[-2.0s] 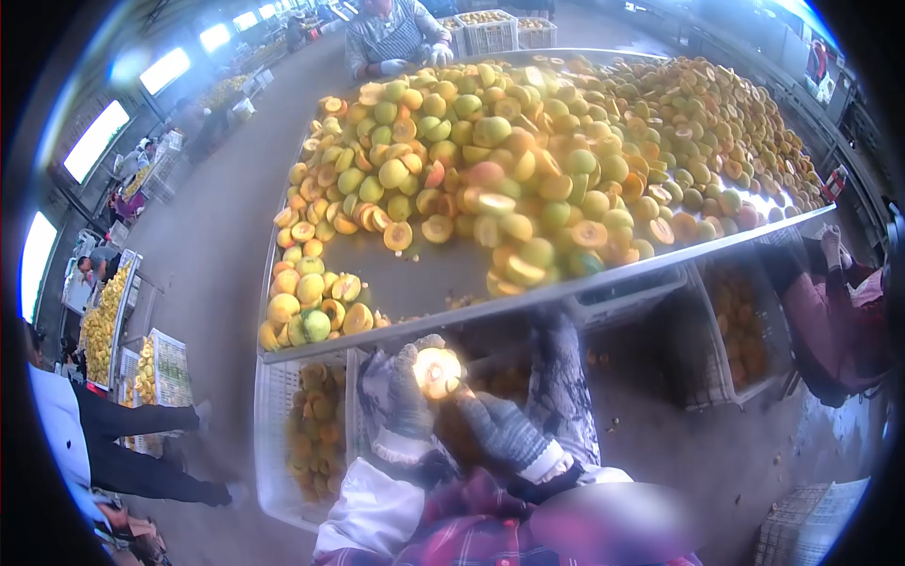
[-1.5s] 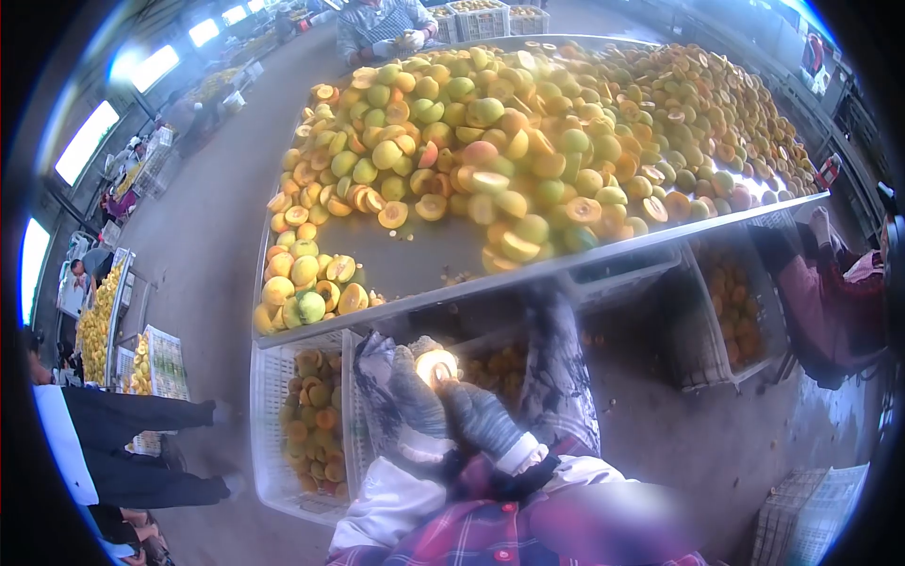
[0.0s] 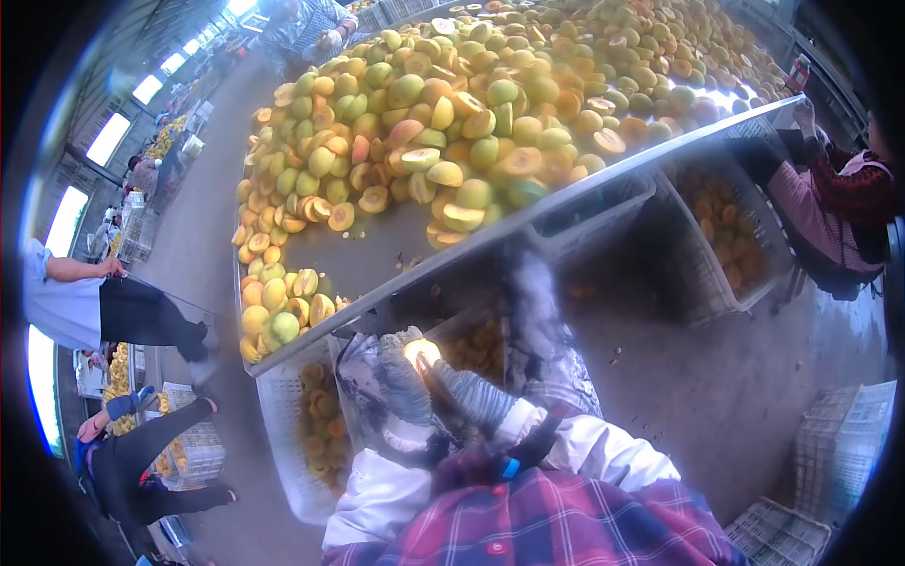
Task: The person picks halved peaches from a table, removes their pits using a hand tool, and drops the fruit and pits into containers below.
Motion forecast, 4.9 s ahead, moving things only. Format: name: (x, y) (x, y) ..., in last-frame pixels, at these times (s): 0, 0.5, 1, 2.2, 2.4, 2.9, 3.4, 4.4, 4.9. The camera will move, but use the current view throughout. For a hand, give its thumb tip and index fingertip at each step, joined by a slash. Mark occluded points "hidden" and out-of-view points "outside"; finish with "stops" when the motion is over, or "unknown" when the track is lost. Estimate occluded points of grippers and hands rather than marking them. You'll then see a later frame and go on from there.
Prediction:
metal pitting tool: (426, 364) (435, 371) (446, 378) (453, 383) (465, 377) (427, 346) (407, 363) (428, 377) (419, 414)
yellow peach half: (421, 354) (432, 362) (444, 372) hidden hidden hidden hidden hidden hidden
yellow peach half: (341, 216) (341, 216) (341, 216) (341, 216) (349, 210) (353, 300) (384, 362) (424, 362) (416, 383)
left hand: (393, 342)/(407, 339) (403, 342)/(419, 340) (423, 325)/(447, 348) (322, 227)/(300, 215) (354, 213)/(344, 202) (324, 280)/(350, 277) (384, 349)/(380, 333) (397, 318)/(431, 342) (377, 343)/(415, 349)
right hand: (431, 367)/(413, 381) (433, 397)/(431, 382) (459, 379)/(438, 383) (453, 399)/(451, 394) (462, 402)/(451, 374) (432, 345)/(422, 348) (406, 371)/(410, 375) (443, 389)/(433, 393) (431, 405)/(424, 421)

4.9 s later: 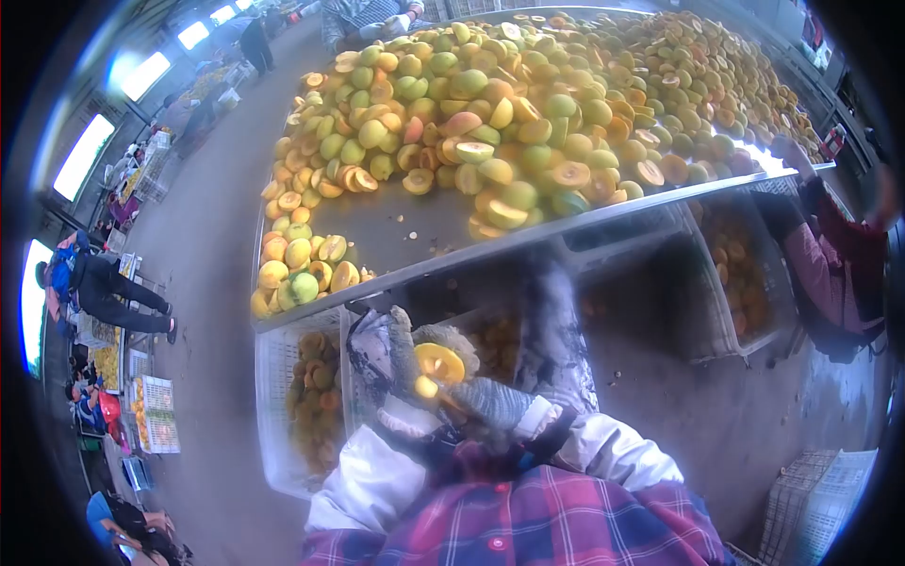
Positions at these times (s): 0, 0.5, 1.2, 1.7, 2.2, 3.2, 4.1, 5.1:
metal pitting tool: (437, 395) (462, 399) (470, 368) (450, 340) (431, 350) (453, 357) (451, 363) (461, 368)
yellow peach half: (419, 181) (419, 181) (429, 195) (407, 311) (422, 352) (448, 349) (447, 356) (465, 352)
left hand: (409, 317)/(444, 331) (310, 370)/(305, 371) (436, 189)/(423, 179) (392, 304)/(379, 283) (407, 342)/(411, 328) (427, 305)/(448, 318) (421, 316)/(447, 327) (445, 307)/(468, 336)
right hand: (452, 388)/(440, 402) (468, 394)/(457, 403) (470, 365)/(462, 366) (456, 362)/(440, 341) (431, 365)/(428, 362) (454, 380)/(449, 377) (448, 396)/(444, 381) (472, 374)/(451, 381)

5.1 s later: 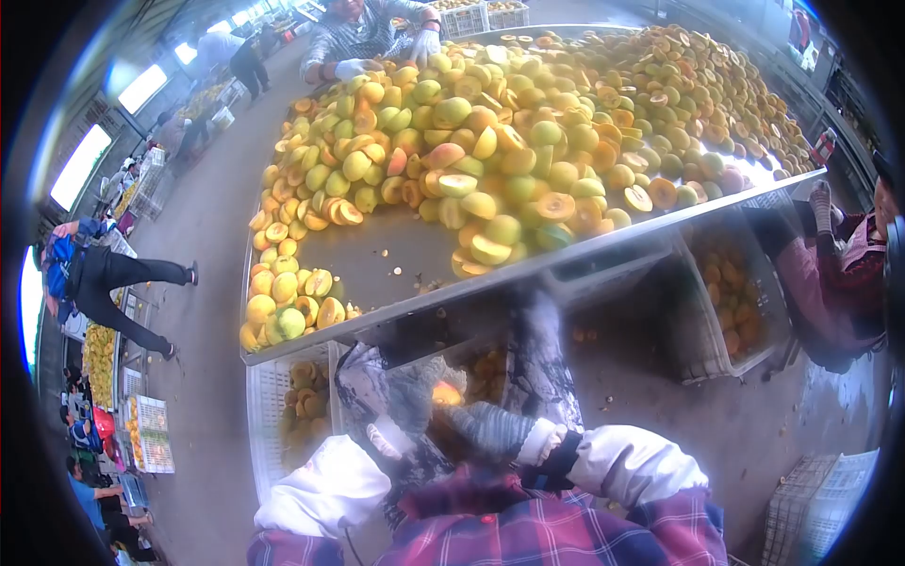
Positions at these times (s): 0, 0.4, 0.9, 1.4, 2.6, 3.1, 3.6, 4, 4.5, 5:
metal pitting tool: (445, 408) (440, 412) (426, 421) (433, 430) (431, 445) (443, 437) (449, 419) (457, 397) (425, 437) (422, 399)
yellow peach half: (447, 395) (434, 399) (423, 414) (427, 423) (387, 422) hidden hidden hidden hidden hidden
yellow peach half: (349, 214) (349, 214) (349, 214) (349, 214) (349, 214) (349, 214) (336, 227) (356, 249) (372, 380) (413, 394)
left hand: (425, 352)/(449, 378) (416, 355)/(445, 379) (412, 399)/(428, 386) (392, 373)/(434, 393) (335, 372)/(381, 381) (273, 319)/(255, 314) (340, 228)/(333, 223) (353, 242)/(367, 239) (352, 364)/(371, 351) (403, 384)/(414, 373)
right hand: (456, 413)/(436, 419) (445, 463)/(430, 417) (432, 441)/(425, 449) (438, 449)/(430, 441) (444, 473)/(426, 455) (457, 453)/(444, 448) (503, 338)/(500, 325) (467, 399)/(450, 387) (430, 460)/(415, 449) (418, 414)/(419, 398)

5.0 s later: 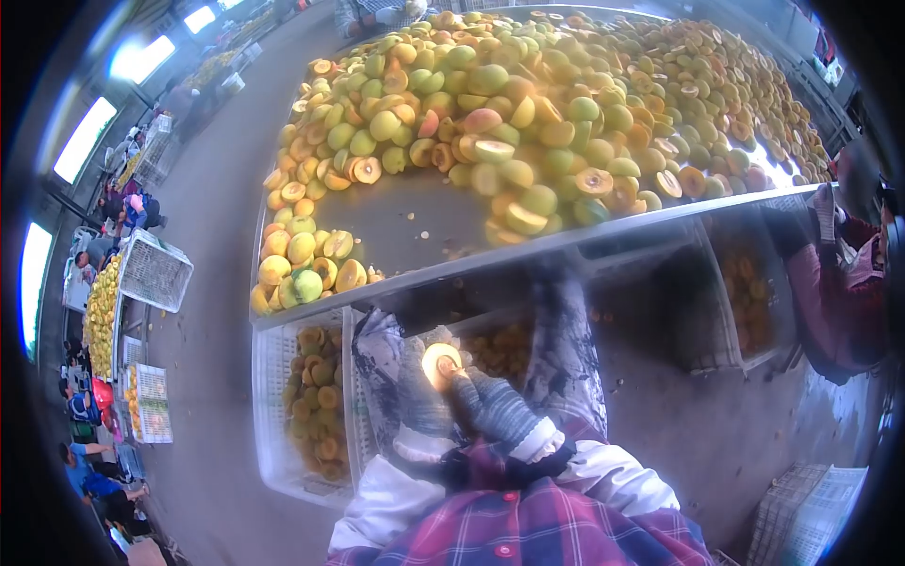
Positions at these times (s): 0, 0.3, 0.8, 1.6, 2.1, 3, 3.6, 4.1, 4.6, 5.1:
metal pitting tool: (450, 369) (455, 376) (485, 392) (451, 419) (480, 397) hidden hidden (472, 321) (459, 333) (464, 341)
yellow peach half: (440, 364) (447, 370) (476, 383) (435, 386) hidden hidden hidden hidden hidden hidden
yellow peach half: (368, 170) (368, 170) (368, 170) (368, 170) (368, 170) (368, 170) (392, 173) (425, 287) (449, 324) (466, 327)
left hand: (431, 353)/(441, 342) (435, 357)/(430, 347) (457, 338)/(483, 362) (385, 357)/(408, 349) (273, 337)/(247, 324) (398, 172)/(382, 172) (396, 174)/(376, 163) (389, 258)/(423, 259) (438, 313)/(427, 297) (463, 321)/(442, 297)
right hand: (447, 386)/(446, 369) (457, 397)/(458, 377) (485, 394)/(481, 409) (480, 436)/(470, 423) (480, 396)/(476, 400) (496, 383)/(482, 369) (491, 378)/(480, 372) (476, 346)/(464, 323) (462, 359)/(451, 333) (465, 378)/(460, 342)

